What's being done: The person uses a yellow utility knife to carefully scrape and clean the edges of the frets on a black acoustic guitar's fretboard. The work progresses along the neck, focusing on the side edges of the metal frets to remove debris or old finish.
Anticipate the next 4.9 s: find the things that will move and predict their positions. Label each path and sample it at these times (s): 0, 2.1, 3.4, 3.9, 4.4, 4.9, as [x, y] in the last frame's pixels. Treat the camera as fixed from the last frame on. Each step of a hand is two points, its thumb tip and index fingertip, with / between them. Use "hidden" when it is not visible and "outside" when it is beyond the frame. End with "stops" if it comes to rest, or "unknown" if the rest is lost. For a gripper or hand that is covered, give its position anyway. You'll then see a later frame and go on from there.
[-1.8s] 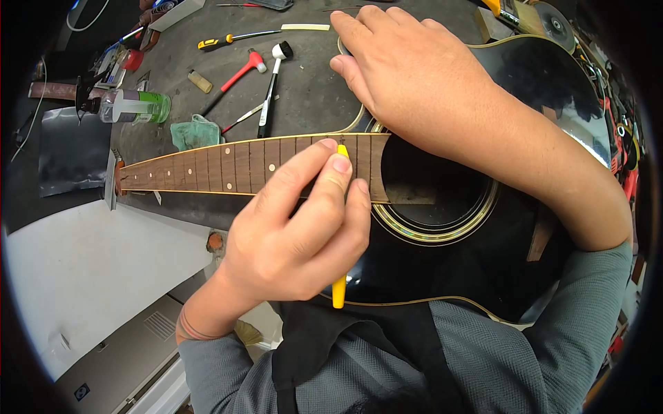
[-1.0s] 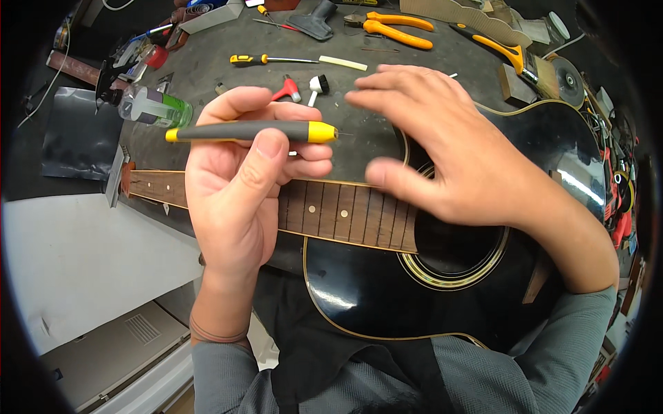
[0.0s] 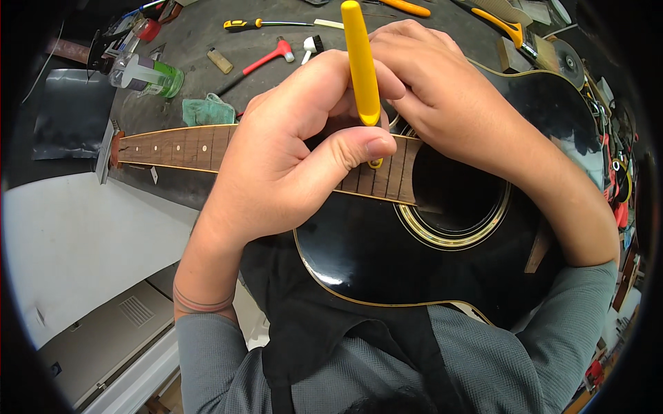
yellow and gray utility knife: [366, 98] [383, 115] [254, 46] [284, 148] [324, 201] [336, 207]
left hand: [391, 139]/[385, 85] [402, 120]/[399, 80] [219, 36]/[270, 6] [338, 143]/[320, 112] [359, 167]/[356, 150] [361, 169]/[365, 152]
right hand: [380, 79]/[366, 63] [383, 32]/[342, 42] [367, 189]/[342, 104] [393, 160]/[383, 128] [388, 161]/[397, 136] [391, 159]/[392, 133]

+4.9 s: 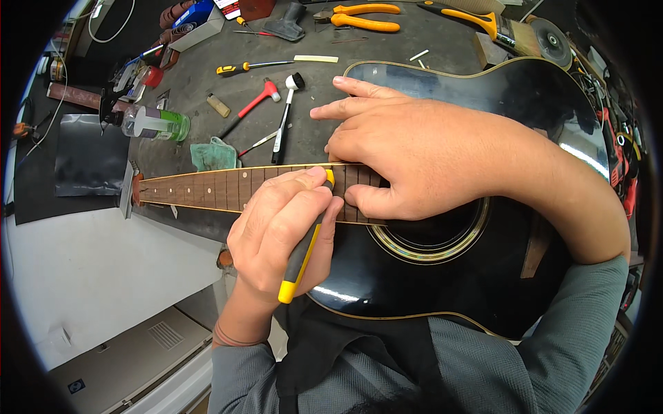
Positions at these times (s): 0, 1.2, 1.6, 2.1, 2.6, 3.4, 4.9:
yellow and gray utility knife: [309, 234] [319, 274] [325, 202] [308, 144] [327, 152] [326, 149] [244, 122]
left hand: [333, 198]/[323, 186] [347, 251]/[331, 231] [346, 218]/[330, 196] [334, 158]/[339, 151] [348, 150]/[347, 153] [351, 145]/[349, 140] [201, 98]/[238, 84]
right hand: [359, 185]/[366, 159] [358, 179]/[357, 155] [342, 158]/[252, 110] [301, 104]/[265, 104] [315, 96]/[301, 106] [315, 87]/[294, 88] [330, 144]/[289, 102]

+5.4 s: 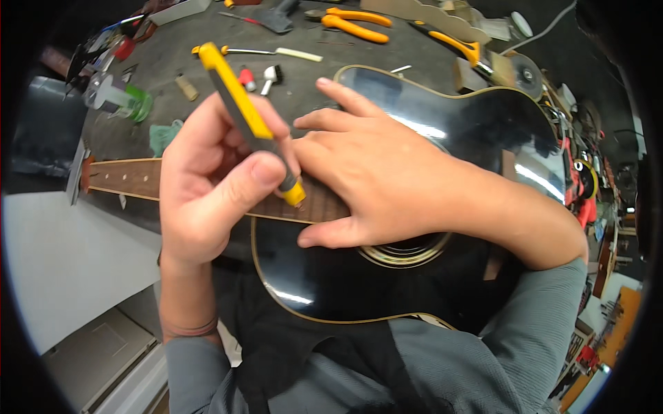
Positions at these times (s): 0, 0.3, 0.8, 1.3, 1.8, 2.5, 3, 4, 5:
yellow and gray utility knife: [256, 129] [303, 146] [307, 150] [312, 152] [320, 150] [311, 144] [305, 246] [311, 247] [234, 135]
left hand: [272, 161]/[274, 116] [320, 190]/[311, 145] [321, 194]/[311, 150] [324, 199]/[313, 159] [331, 205]/[320, 162] [322, 171]/[325, 138] [316, 219]/[314, 215] [316, 220]/[305, 231] [283, 175]/[242, 106]
right hand: [317, 231]/[305, 163] [323, 230]/[313, 169] [323, 231]/[311, 166] [325, 232]/[309, 162] [340, 232]/[324, 163] [336, 230]/[329, 158] [334, 229]/[339, 160] [335, 231]/[338, 159] [336, 143]/[325, 142]

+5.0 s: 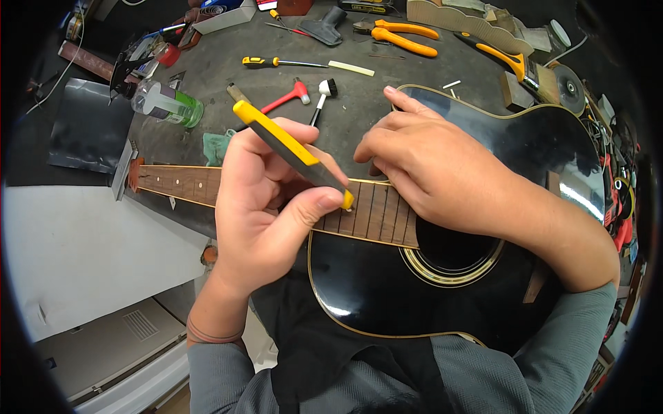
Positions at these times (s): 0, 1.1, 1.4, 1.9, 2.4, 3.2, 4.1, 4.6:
yellow and gray utility knife: [295, 155] [364, 263] [365, 263] [364, 261] [350, 280] [267, 194] [307, 204] [348, 175]
left hand: [342, 196]/[302, 127] [370, 224]/[360, 233] [366, 231]/[353, 256] [363, 227]/[361, 237] [353, 258]/[349, 262] [307, 201]/[247, 164] [337, 234]/[320, 181] [355, 223]/[348, 172]
right hand: [392, 162]/[381, 161] [386, 173]/[386, 171] [389, 176]/[381, 166] [387, 170]/[389, 173] [390, 171]/[384, 172] [375, 190]/[381, 181] [393, 218]/[376, 179] [387, 241]/[376, 182]

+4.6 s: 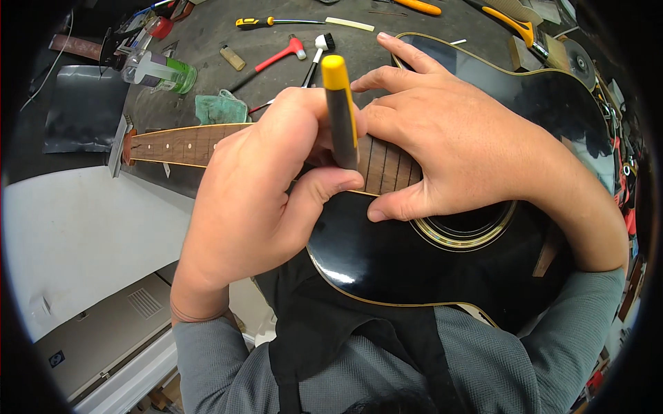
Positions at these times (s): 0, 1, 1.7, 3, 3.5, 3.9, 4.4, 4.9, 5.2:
yellow and gray utility knife: [343, 119] [355, 210] [340, 215] [334, 89] [347, 96] [353, 96] [360, 85] [362, 89] [360, 103]
left hand: [352, 174]/[342, 115] [353, 163]/[368, 155] [351, 182]/[361, 167] [360, 125]/[352, 85] [371, 140]/[365, 96] [373, 145]/[365, 96] [372, 137]/[364, 83] [379, 110]/[372, 82] [377, 135]/[366, 101]
right hand: [389, 198]/[376, 132] [375, 193]/[376, 132] [376, 192]/[377, 131] [383, 155]/[375, 135] [390, 152]/[378, 135] [390, 152]/[377, 132] [379, 68]/outside [365, 59]/[331, 7] [380, 73]/[344, 21]

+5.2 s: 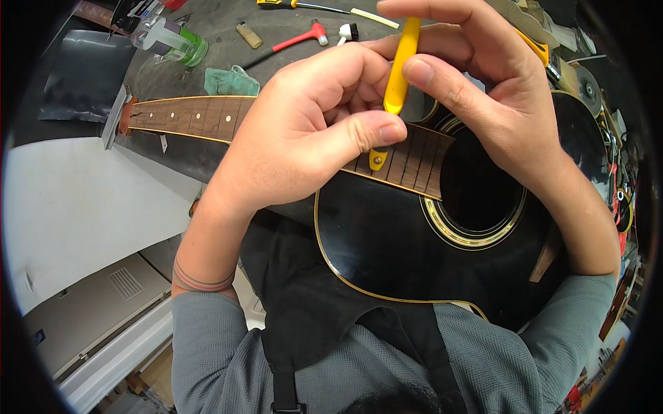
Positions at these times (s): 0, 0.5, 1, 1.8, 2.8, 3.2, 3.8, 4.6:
yellow and gray utility knife: [396, 93] [399, 90] [394, 90] [390, 93] [288, 64] [306, 166] [322, 178] [337, 191]
left hand: [408, 127]/[398, 93] [412, 123]/[401, 100] [416, 91]/[407, 84] [411, 86]/[407, 83] [332, 82]/[308, 32] [355, 145]/[336, 122] [349, 148]/[344, 132] [350, 153]/[367, 131]
right hand: [421, 68]/[393, 12] [424, 48]/[400, 19] [415, 36]/[392, 20] [412, 34]/[387, 16] [394, 182]/[398, 122] [392, 184]/[404, 128] [387, 186]/[411, 136] [389, 184]/[411, 136]

